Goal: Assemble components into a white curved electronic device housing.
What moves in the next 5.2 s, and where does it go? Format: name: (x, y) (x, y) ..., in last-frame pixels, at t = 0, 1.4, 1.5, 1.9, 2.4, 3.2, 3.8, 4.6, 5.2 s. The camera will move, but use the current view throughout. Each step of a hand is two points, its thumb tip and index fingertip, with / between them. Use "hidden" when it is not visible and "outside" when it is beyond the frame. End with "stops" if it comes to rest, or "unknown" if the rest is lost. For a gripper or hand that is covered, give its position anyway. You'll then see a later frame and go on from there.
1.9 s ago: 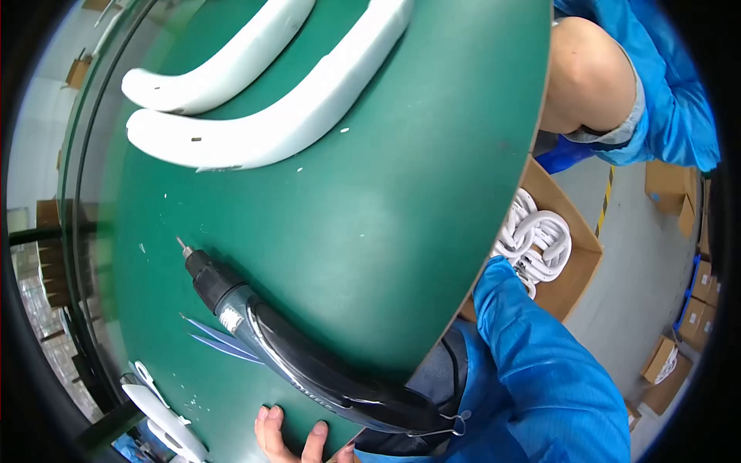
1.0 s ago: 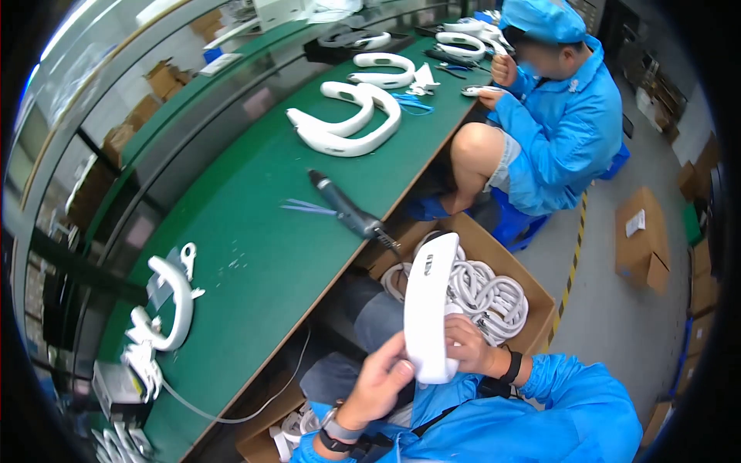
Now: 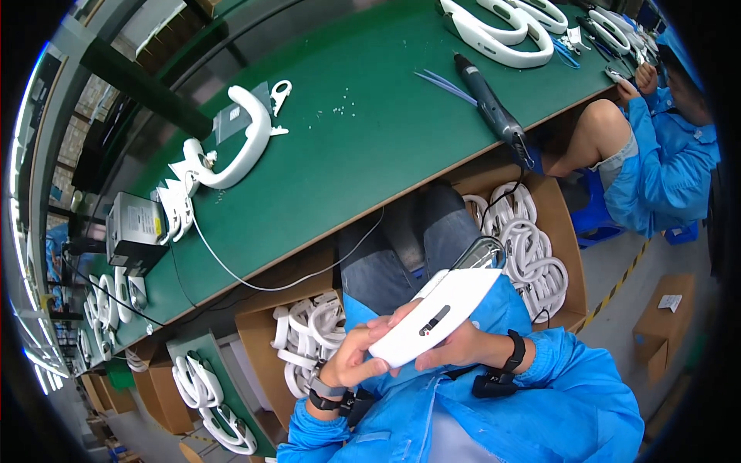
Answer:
white U-shaped neckband device: (452, 296) (408, 274) (408, 274) (410, 273) (411, 273) (409, 279) (403, 287) (411, 280) (437, 275)
white curved cover panel: (435, 316) (420, 289) (420, 289) (422, 288) (423, 288) (383, 298) (395, 296) (402, 300) (391, 304)
left hand: (387, 366)/(405, 330) (402, 273)/(408, 247) (402, 273)/(408, 247) (403, 272)/(409, 246) (404, 271)/(409, 247) (326, 261)/(343, 247) (344, 253)/(353, 246) (362, 252)/(366, 236) (355, 259)/(361, 250)
right hand: (415, 367)/(388, 322) (426, 325)/(412, 320) (426, 325)/(412, 319) (427, 326)/(412, 319) (426, 325)/(411, 318) (405, 343)/(403, 310) (413, 336)/(414, 314) (425, 351)/(415, 328) (414, 343)/(417, 332)

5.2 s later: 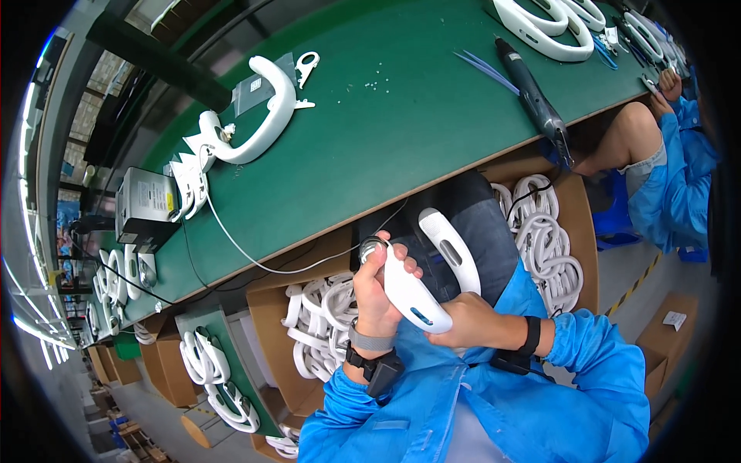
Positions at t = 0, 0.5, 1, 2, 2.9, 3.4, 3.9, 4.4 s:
white U-shaped neckband device: (461, 269) (454, 273) (467, 262) (439, 292) (455, 265) (455, 254) (450, 254) (425, 281)
white curved cover panel: (411, 295) (415, 302) (405, 293) (417, 306) (417, 287) (434, 276) (434, 278) (447, 252)
left hand: (378, 247)/(384, 237) (364, 242)/(375, 240) (366, 238)/(373, 240) (369, 239)/(379, 243) (363, 231)/(373, 237) (373, 217)/(385, 225) (377, 219)/(388, 227) (368, 224)/(376, 226)
right hand: (429, 336)/(434, 324) (438, 345)/(440, 334) (428, 327)/(432, 315) (436, 355)/(438, 341) (437, 326)/(435, 288) (451, 308)/(456, 269) (453, 309)/(457, 273) (453, 303)/(467, 258)

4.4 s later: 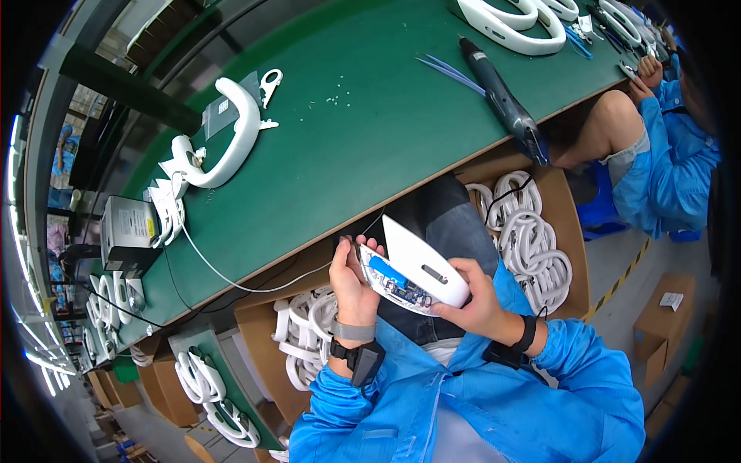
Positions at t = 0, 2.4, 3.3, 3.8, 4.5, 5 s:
white U-shaped neckband device: (403, 292) (399, 302) (403, 300) (400, 301) (405, 295) (390, 309)
white curved cover panel: (423, 262) (386, 275) (385, 274) (380, 277) (362, 295) (293, 274)
left hand: (343, 238)/(352, 239) (312, 265)/(294, 224) (195, 160)/(209, 112) (189, 147)/(200, 113) (346, 308)/(319, 283) (279, 281)/(254, 239)
right hand: (432, 312)/(444, 266) (410, 306)/(403, 265) (410, 306)/(401, 265) (407, 307)/(396, 264) (388, 315)/(374, 280) (401, 334)/(381, 281)

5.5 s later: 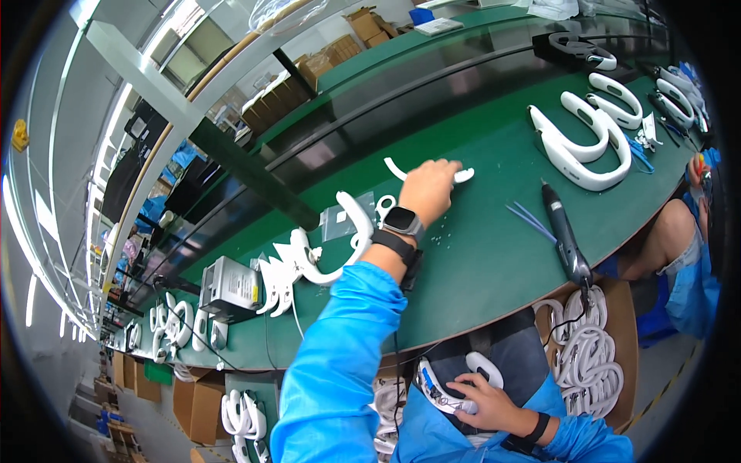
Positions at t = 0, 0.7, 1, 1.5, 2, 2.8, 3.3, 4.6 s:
white U-shaped neckband device: (446, 399) (444, 402) (442, 404) (444, 402) (447, 403) (477, 374) (504, 357) (512, 371)
white curved cover panel: (428, 176) (440, 191) stops
white curved cover panel: (269, 286) (269, 286) (269, 280) (255, 275) (253, 280) (516, 394) (541, 371) (528, 370)
left hand: (447, 183)/(456, 168) (257, 294)/(263, 283) (288, 314)/(284, 299) (250, 299)/(250, 295) (236, 315)/(239, 303) (474, 407)/(487, 400) (505, 403)/(508, 373) (506, 398)/(508, 390)
right hand: (457, 414)/(450, 387) (460, 411)/(453, 389) (459, 411)/(451, 391) (462, 408)/(454, 389) (467, 411)/(459, 393) (494, 416)/(498, 378) (534, 387)/(524, 363) (533, 379)/(533, 374)

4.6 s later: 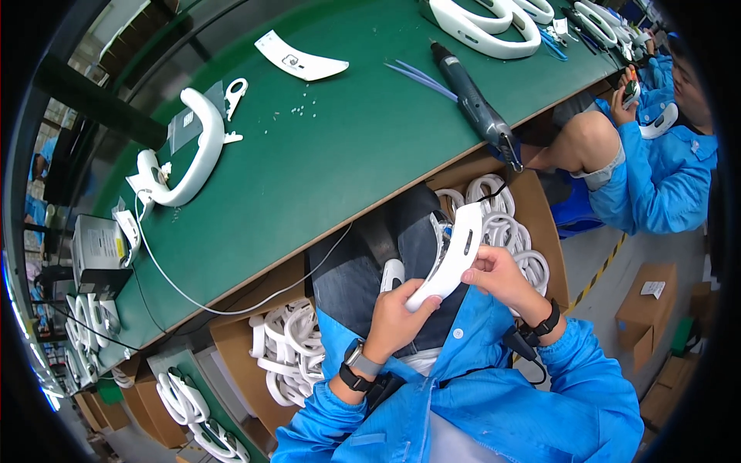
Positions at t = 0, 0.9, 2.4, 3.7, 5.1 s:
white U-shaped neckband device: (431, 266) (417, 307) (412, 284) (399, 304) (409, 275)
white curved cover panel: (452, 262) (408, 283) (429, 260) (417, 267) (423, 264)
left hand: (434, 300)/(432, 290) (395, 289)/(409, 296) (444, 308)/(440, 305) (406, 276)/(417, 234) (421, 299)/(420, 290)
right hand: (461, 271)/(457, 266) (444, 293)/(418, 275) (436, 280)/(423, 277) (438, 291)/(414, 290) (454, 262)/(452, 250)

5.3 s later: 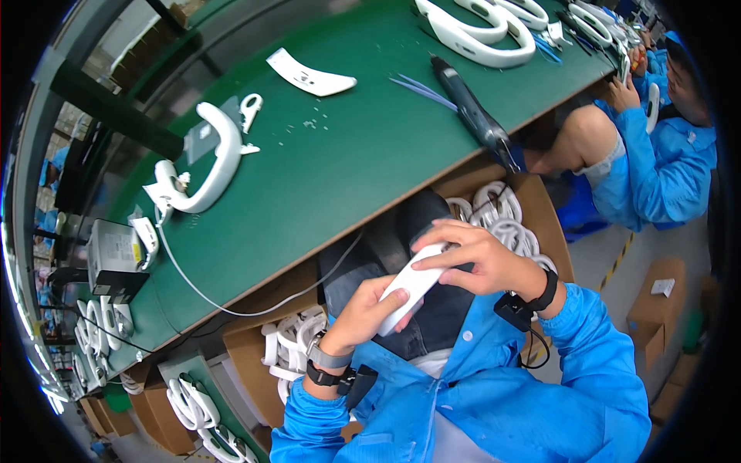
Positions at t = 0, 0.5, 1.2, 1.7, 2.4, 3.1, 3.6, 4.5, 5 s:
white U-shaped neckband device: (408, 301) (393, 315) (423, 282) (415, 289) (431, 309) (441, 291) (441, 294) (440, 295) (420, 318)
white curved cover panel: (410, 287) (382, 288) (442, 260) (427, 279) (426, 280) (377, 287) (380, 282) (379, 287) (377, 300)
left hand: (409, 292)/(420, 298) (373, 295)/(395, 307) (443, 303)/(434, 278) (376, 235)/(410, 221) (392, 240)/(403, 234) (358, 283)/(372, 257) (365, 272)/(374, 251) (364, 272)/(369, 248) (342, 238)/(371, 243)
right hand: (440, 280)/(421, 264) (416, 282)/(390, 271) (442, 276)/(428, 263) (446, 325)/(425, 309) (440, 304)/(427, 307) (389, 326)/(399, 313) (390, 321)/(405, 310) (391, 326)/(405, 311) (381, 303)/(371, 301)

